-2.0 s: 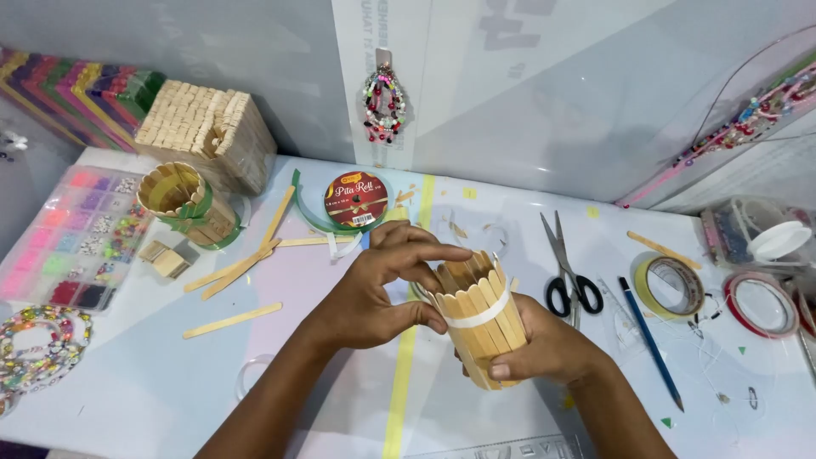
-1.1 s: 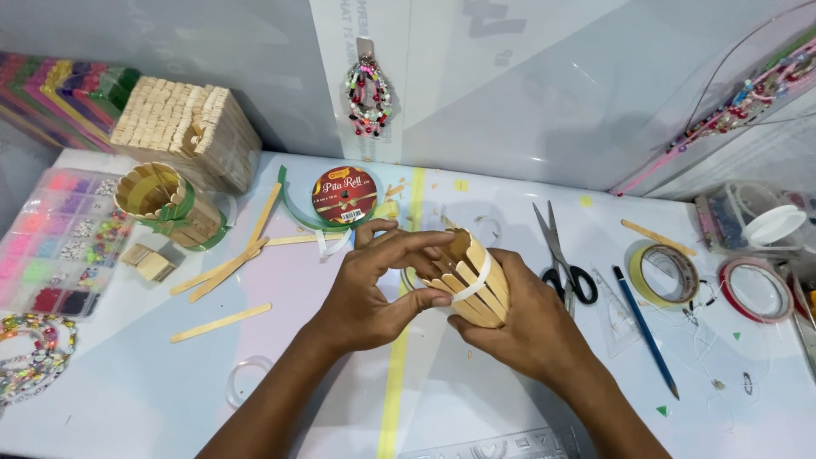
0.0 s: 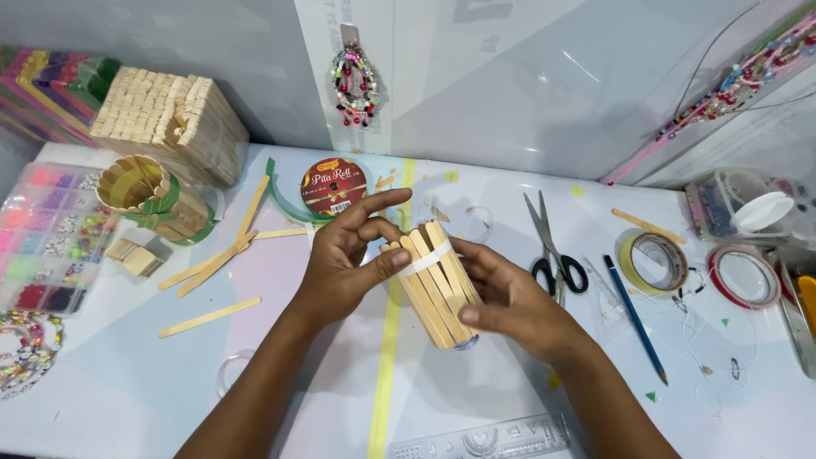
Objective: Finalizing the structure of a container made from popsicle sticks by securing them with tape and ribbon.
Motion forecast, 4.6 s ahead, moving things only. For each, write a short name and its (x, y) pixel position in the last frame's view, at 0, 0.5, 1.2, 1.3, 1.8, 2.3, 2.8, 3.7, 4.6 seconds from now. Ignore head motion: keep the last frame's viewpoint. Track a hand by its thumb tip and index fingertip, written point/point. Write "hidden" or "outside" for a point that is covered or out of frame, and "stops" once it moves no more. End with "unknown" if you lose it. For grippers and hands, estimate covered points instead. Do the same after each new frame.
popsicle stick container with white tape band: (436, 284) (443, 296) (437, 309) (436, 311) (438, 320) (437, 323) (436, 326) stops
left hand: (409, 253)/(403, 191) (429, 273)/(431, 213) (435, 283)/(440, 219) (433, 285)/(438, 217) (433, 291)/(439, 214) (434, 296)/(441, 214) stops
right hand: (460, 321)/(445, 244) (444, 309)/(425, 265) (463, 268)/(447, 249) (455, 271)/(440, 260) (442, 272)/(440, 282) (442, 277)/(436, 286) (441, 280)/(440, 293) (441, 302)/(427, 275) (450, 304)/(429, 269)

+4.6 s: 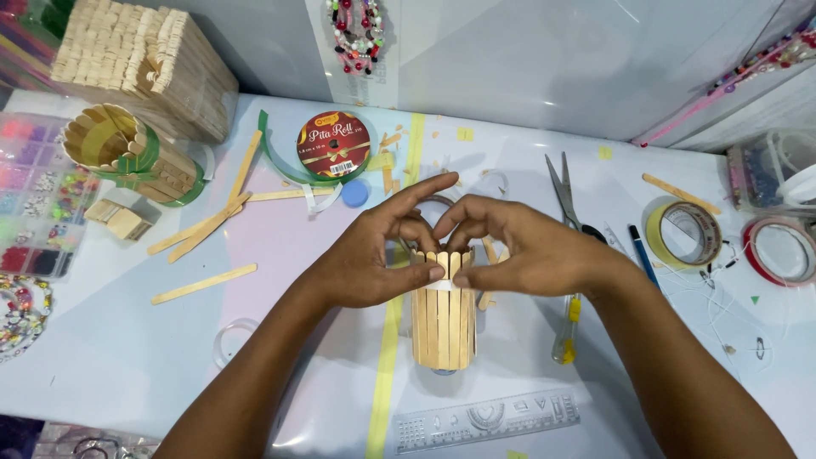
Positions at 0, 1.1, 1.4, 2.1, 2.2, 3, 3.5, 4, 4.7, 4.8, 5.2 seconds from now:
popsicle stick container with white tape band: (442, 310) (435, 310) (434, 310) (434, 309) (434, 310) (431, 309) (438, 230) (444, 207) (473, 180) stops
left hand: (441, 278)/(452, 181) (442, 276)/(453, 191) (440, 270)/(451, 183) (436, 269)/(446, 178) (436, 270)/(446, 180) (438, 268)/(449, 180) (398, 187)/(397, 147) (463, 247)/(428, 172) (379, 179)/(385, 175) (390, 186)/(392, 181) (410, 198)/(413, 196)
right hand: (459, 281)/(437, 242) (458, 272)/(430, 236) (456, 271)/(424, 226) (453, 289)/(414, 224) (453, 285)/(415, 223) (458, 273)/(451, 268) (487, 208)/(476, 209) (497, 196)/(487, 194) (542, 181)/(529, 179) (544, 180)/(535, 176) (535, 184)/(526, 182)

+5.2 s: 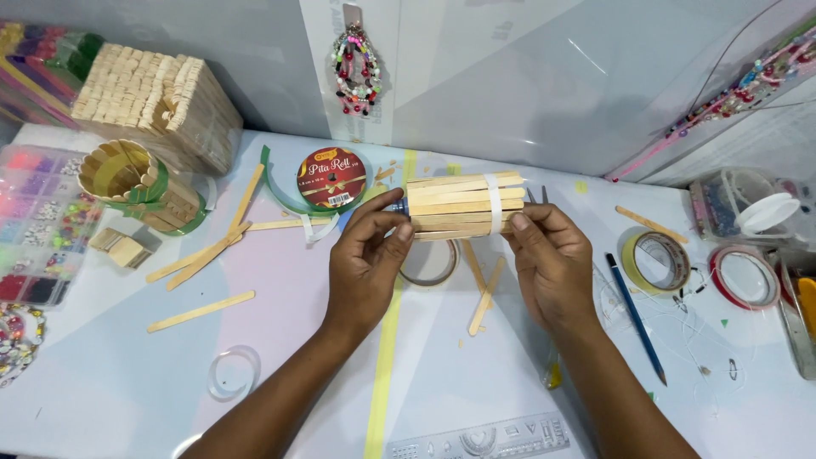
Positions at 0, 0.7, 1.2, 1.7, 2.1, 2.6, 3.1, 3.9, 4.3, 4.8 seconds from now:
left hand: (405, 227)/(408, 225) (415, 232)/(417, 223) (412, 234)/(413, 229) (415, 230)/(415, 228) (416, 233)/(418, 233) (421, 234)/(423, 234) (418, 234)/(421, 232) (416, 230)/(419, 231) (426, 240)/(421, 232) (426, 242)/(421, 235)
right hand: (518, 215)/(510, 213) (521, 216)/(511, 212) (515, 218)/(507, 216) (512, 219)/(504, 219) (495, 229)/(494, 232) (491, 227)/(490, 237) (499, 222)/(493, 227) (483, 242)/(485, 236) (498, 229)/(488, 229) (499, 221)/(490, 224)

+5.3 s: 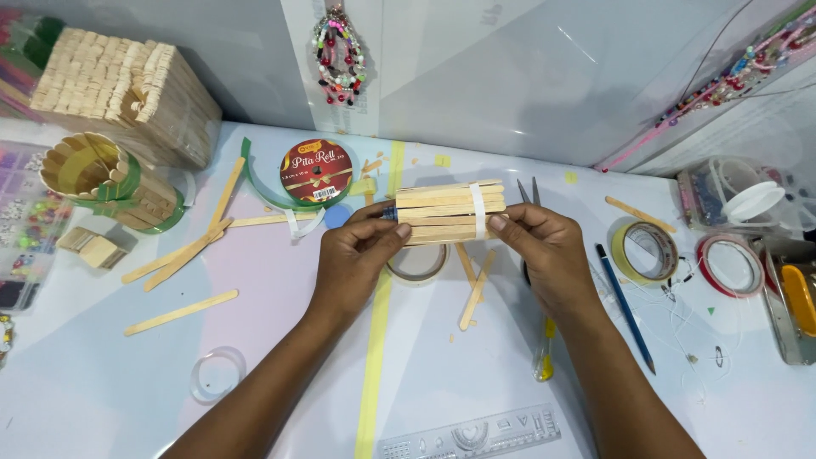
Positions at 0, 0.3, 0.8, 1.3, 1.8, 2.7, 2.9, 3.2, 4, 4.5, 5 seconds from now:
left hand: (408, 228)/(409, 229) (411, 228)/(409, 224) (412, 231)/(410, 224) (413, 233)/(411, 227) (412, 232)/(411, 230) (399, 225)/(403, 222) (403, 229)/(390, 195) (398, 232)/(397, 195) (396, 232)/(397, 198) (398, 227)/(399, 203) (396, 219)/(399, 207)
right hand: (488, 213)/(478, 219) (493, 213)/(482, 218) (493, 211)/(483, 216) (490, 210)/(478, 215) (489, 218)/(477, 223) (483, 226)/(480, 232) (494, 216)/(482, 226) (506, 209)/(486, 213) (476, 232)/(470, 230) (478, 245)/(484, 243) (475, 251)/(481, 244)

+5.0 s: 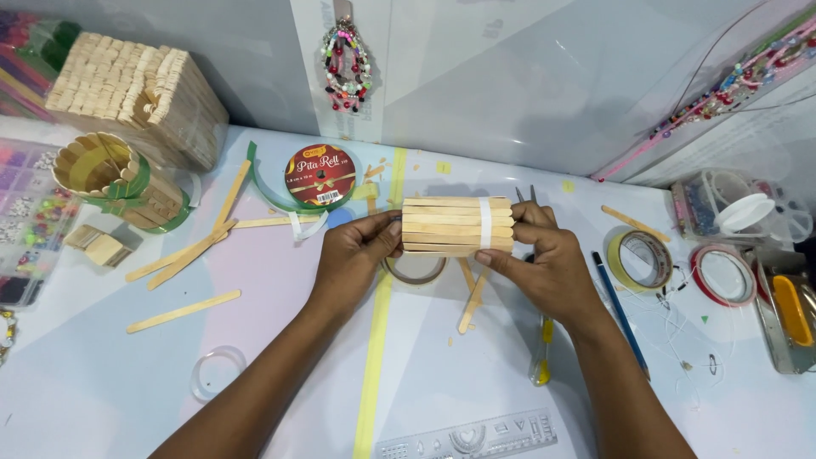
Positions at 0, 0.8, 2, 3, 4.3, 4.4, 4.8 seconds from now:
popsicle stick container with white tape band: (456, 227) (455, 226) (464, 229) (457, 224) (445, 271) stops
left hand: (399, 224)/(401, 212) (396, 215)/(404, 236) (405, 223)/(409, 235) (399, 212)/(405, 250) (461, 309)/(445, 232) stops
right hand: (476, 255)/(482, 249) (475, 259)/(481, 246) (478, 248)/(479, 240) (476, 253)/(479, 241) (460, 279)/(465, 279) stops

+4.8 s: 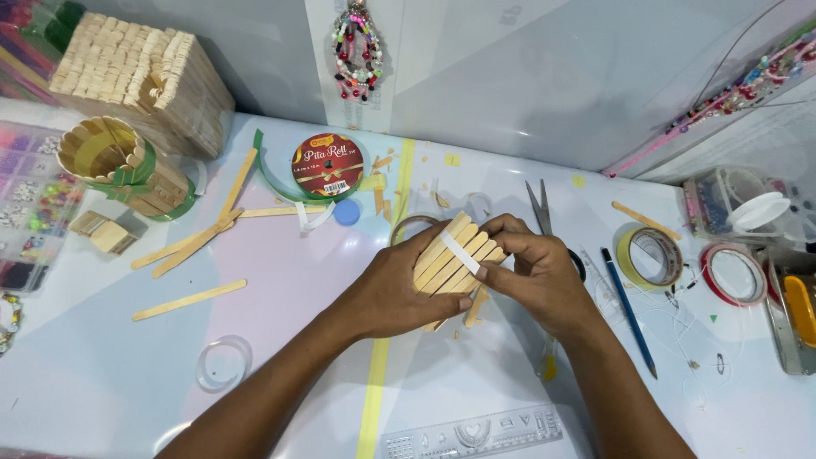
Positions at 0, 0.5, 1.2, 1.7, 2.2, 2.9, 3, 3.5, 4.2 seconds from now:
popsicle stick container with white tape band: (454, 265) (453, 266) (446, 266) (444, 264) (441, 264) (443, 258) (440, 258) (430, 241) (408, 231)
left hand: (469, 305)/(455, 221) (468, 305)/(451, 222) (463, 304)/(448, 223) (463, 309)/(446, 226) (461, 302)/(449, 221) (459, 297)/(441, 215) (452, 296)/(441, 216) (441, 287)/(437, 218) (422, 244)/(428, 205)
right hand: (467, 272)/(475, 274) (470, 272)/(476, 274) (479, 273)/(469, 267) (472, 257)/(464, 256) (472, 265)/(463, 262) (459, 256)/(463, 252) (467, 238)/(466, 228) (534, 248)/(531, 233) (546, 316)/(559, 295)

